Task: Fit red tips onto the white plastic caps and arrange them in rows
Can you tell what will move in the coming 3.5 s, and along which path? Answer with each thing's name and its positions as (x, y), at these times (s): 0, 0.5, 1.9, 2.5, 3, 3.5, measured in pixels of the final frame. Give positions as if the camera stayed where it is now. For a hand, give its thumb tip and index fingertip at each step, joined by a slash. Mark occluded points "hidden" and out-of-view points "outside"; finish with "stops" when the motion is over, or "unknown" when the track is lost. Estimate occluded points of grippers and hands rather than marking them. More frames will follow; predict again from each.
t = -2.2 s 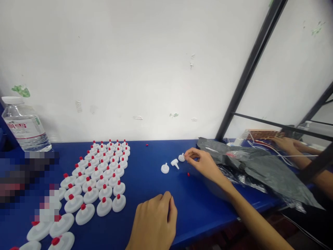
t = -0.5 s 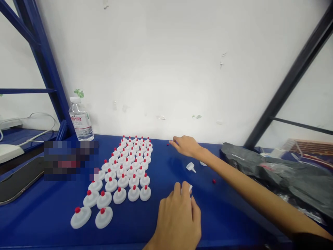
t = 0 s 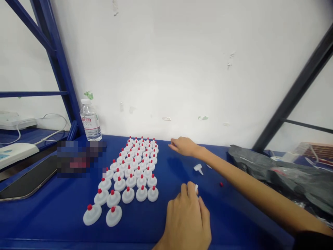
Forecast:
white plastic cap: (196, 189) (193, 188) (196, 193) (200, 194) (182, 198) (182, 197)
small red tip: (180, 157) (190, 178) (193, 181) (187, 187) (183, 191) (182, 191)
left hand: (198, 200)/(199, 194) (197, 195)/(198, 191) (196, 197)/(197, 196) (198, 200)/(198, 194) (126, 160)/(128, 161) (126, 167)/(126, 171)
right hand: (170, 146)/(174, 147) (191, 178)/(191, 177) (196, 185)/(196, 183) (192, 188)/(196, 188) (180, 195)/(183, 196) (180, 193)/(181, 195)

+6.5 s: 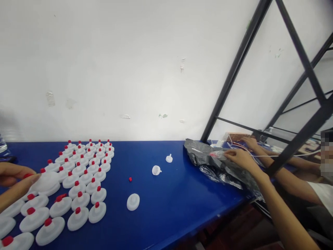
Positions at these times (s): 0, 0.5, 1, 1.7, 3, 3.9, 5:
small red tip: hidden hidden hidden hidden hidden (166, 158) (154, 180)
white cap with red tip: hidden hidden (30, 186) (5, 189) (7, 189) (53, 190) (62, 176)
right hand: (226, 155)/(225, 155) (221, 150)/(220, 151) (155, 171)/(150, 165) (67, 189)/(58, 202) (64, 197)/(54, 206) (165, 161)/(165, 162) (154, 181)/(154, 182)

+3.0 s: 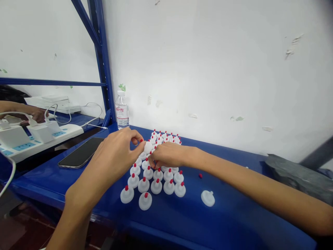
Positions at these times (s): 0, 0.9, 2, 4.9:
white plastic cap: (208, 198) (208, 198) (208, 198) (159, 200)
small red tip: hidden (247, 167) (227, 184) (161, 194)
white cap with red tip: (148, 147) (158, 157) (169, 149) hidden
left hand: (143, 143)/(141, 145) (158, 153)/(155, 157) (180, 153)/(174, 150) unknown
right hand: (159, 164)/(155, 167) (250, 169)/(247, 170) (233, 185)/(231, 187) (173, 195)/(170, 179)

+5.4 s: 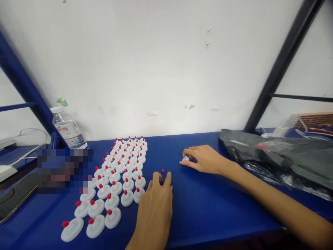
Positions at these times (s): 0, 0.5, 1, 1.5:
white plastic cap: (185, 160) (179, 161) (180, 171) (179, 168)
left hand: (164, 186)/(169, 174) (169, 185)/(171, 187) (169, 181)/(172, 178) (170, 180)/(172, 175)
right hand: (183, 162)/(186, 159) (178, 165)/(172, 158) (180, 171)/(178, 172) (180, 168)/(175, 168)

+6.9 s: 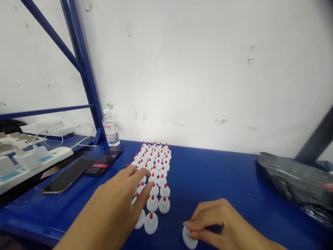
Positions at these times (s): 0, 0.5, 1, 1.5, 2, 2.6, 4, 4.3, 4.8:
white plastic cap: (189, 237) (164, 223) (164, 220) stops
right hand: (189, 234)/(185, 238) (165, 223)/(158, 215) (191, 181)/(186, 175) (209, 163)/(207, 166) (209, 166)/(207, 168) stops

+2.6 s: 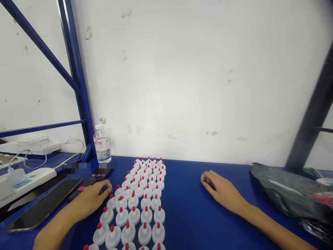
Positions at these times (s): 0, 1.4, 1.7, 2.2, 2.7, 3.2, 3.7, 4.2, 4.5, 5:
white plastic cap: (159, 248) (159, 248) (159, 248) (159, 248) (159, 248) (159, 248) (159, 248) (159, 248) outside outside
small red tip: (159, 246) (159, 246) (159, 246) (159, 246) (159, 246) (159, 246) (159, 246) (159, 246) (185, 249) outside
group of red-tipped white caps: (140, 194) (140, 194) (140, 194) (140, 194) (140, 194) (140, 194) (140, 194) (143, 195) (155, 195) (162, 197)
left hand: (112, 188)/(110, 195) (108, 189)/(111, 189) (108, 189)/(111, 188) (110, 189)/(111, 189) (111, 189)/(112, 188) (110, 188)/(112, 188) (119, 174)/(125, 167) (127, 223)/(127, 195) (170, 220)/(164, 195) (165, 197)/(164, 183)

